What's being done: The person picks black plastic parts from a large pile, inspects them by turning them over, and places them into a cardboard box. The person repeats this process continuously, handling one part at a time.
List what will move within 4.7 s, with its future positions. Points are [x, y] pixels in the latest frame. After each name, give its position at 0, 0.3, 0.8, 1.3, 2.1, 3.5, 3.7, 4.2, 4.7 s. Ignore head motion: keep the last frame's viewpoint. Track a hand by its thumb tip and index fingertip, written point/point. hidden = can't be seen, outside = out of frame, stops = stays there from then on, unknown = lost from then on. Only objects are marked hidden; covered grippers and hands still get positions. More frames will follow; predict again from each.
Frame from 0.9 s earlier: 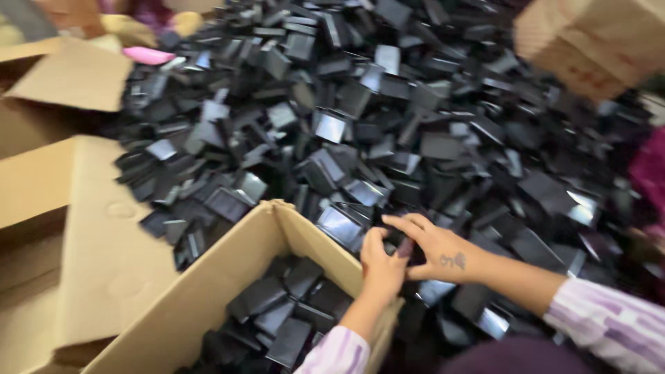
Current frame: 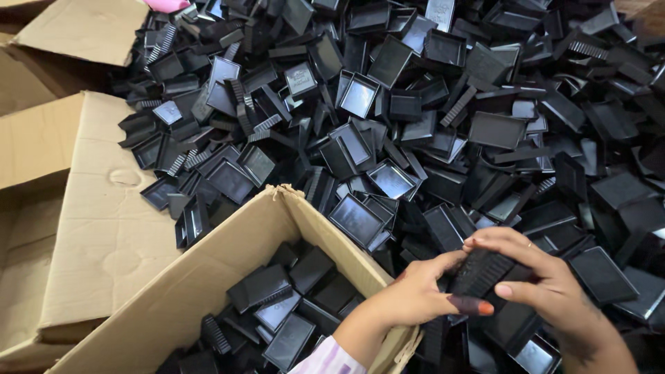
black ribbed plastic case: [482, 276] [483, 277] [476, 270] [479, 258] [395, 310] hidden hidden hidden hidden
black plastic part: hidden hidden hidden hidden hidden hidden [200, 115] [172, 105] [164, 137]
left hand: [483, 313]/[475, 262] [480, 315]/[470, 257] [482, 304]/[462, 249] [466, 278]/[457, 254] [380, 333]/[377, 284] [158, 137]/[187, 133] [208, 124]/[189, 121] [183, 110]/[158, 97] [188, 147]/[152, 129]
right hand: [498, 291]/[477, 248] [491, 293]/[475, 252] [489, 281]/[484, 249] [486, 261]/[491, 237] [480, 323]/[443, 286] [441, 319]/[440, 314] [447, 314]/[442, 306] [405, 284]/[404, 278] [414, 292]/[413, 285]

